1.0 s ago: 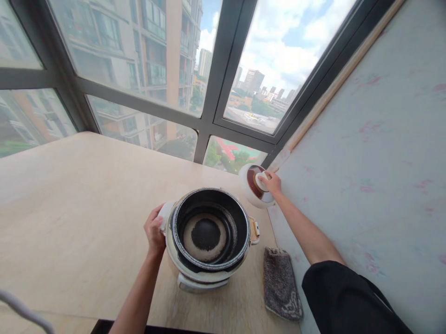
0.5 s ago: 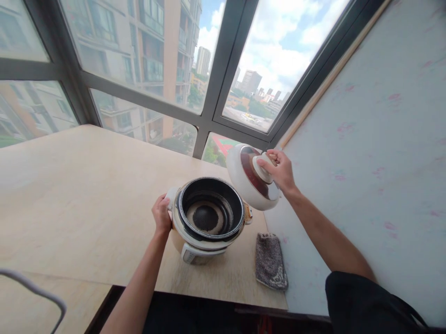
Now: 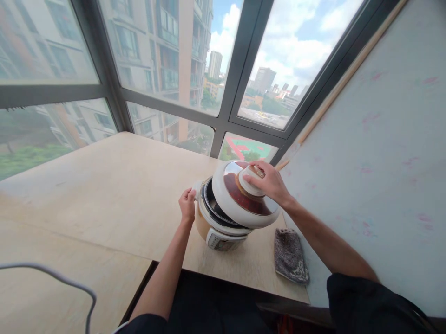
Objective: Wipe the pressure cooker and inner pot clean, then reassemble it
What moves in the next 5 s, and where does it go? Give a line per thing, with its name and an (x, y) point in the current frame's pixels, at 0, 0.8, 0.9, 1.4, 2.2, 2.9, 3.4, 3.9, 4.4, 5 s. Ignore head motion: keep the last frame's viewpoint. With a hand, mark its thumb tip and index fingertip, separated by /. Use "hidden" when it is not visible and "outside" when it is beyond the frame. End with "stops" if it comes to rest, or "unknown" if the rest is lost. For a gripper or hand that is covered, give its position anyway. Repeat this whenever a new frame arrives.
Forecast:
white and red pressure cooker lid: (245, 193) (229, 199) stops
white and gold pressure cooker body: (221, 219) (223, 228) stops
left hand: (193, 191)/(195, 191) (193, 190)/(196, 192) (193, 190)/(195, 193) (193, 190)/(194, 193) (192, 191)/(193, 192) (193, 190)/(190, 201) (193, 191)/(189, 202) (193, 191)/(190, 201) (193, 192)/(190, 203) (193, 191)/(194, 198)
right hand: (245, 176)/(248, 167) (228, 184)/(229, 174) (227, 184)/(228, 175) (226, 183)/(231, 177) (227, 183)/(231, 178) (227, 183)/(230, 177) stops

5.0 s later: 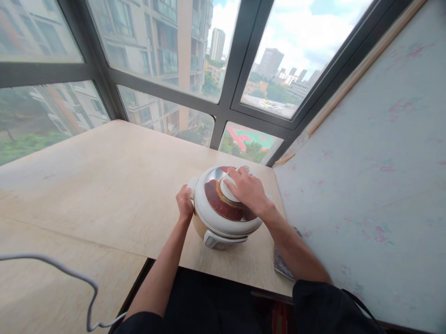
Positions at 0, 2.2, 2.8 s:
white and red pressure cooker lid: (227, 199) (248, 198) (281, 199)
white and gold pressure cooker body: (222, 230) (243, 229) (273, 226)
left hand: (189, 187)/(191, 195) (208, 189)/(213, 190) (244, 188)/(244, 184)
right hand: (226, 180)/(228, 171) (284, 204)/(281, 201) (313, 207)/(309, 203)

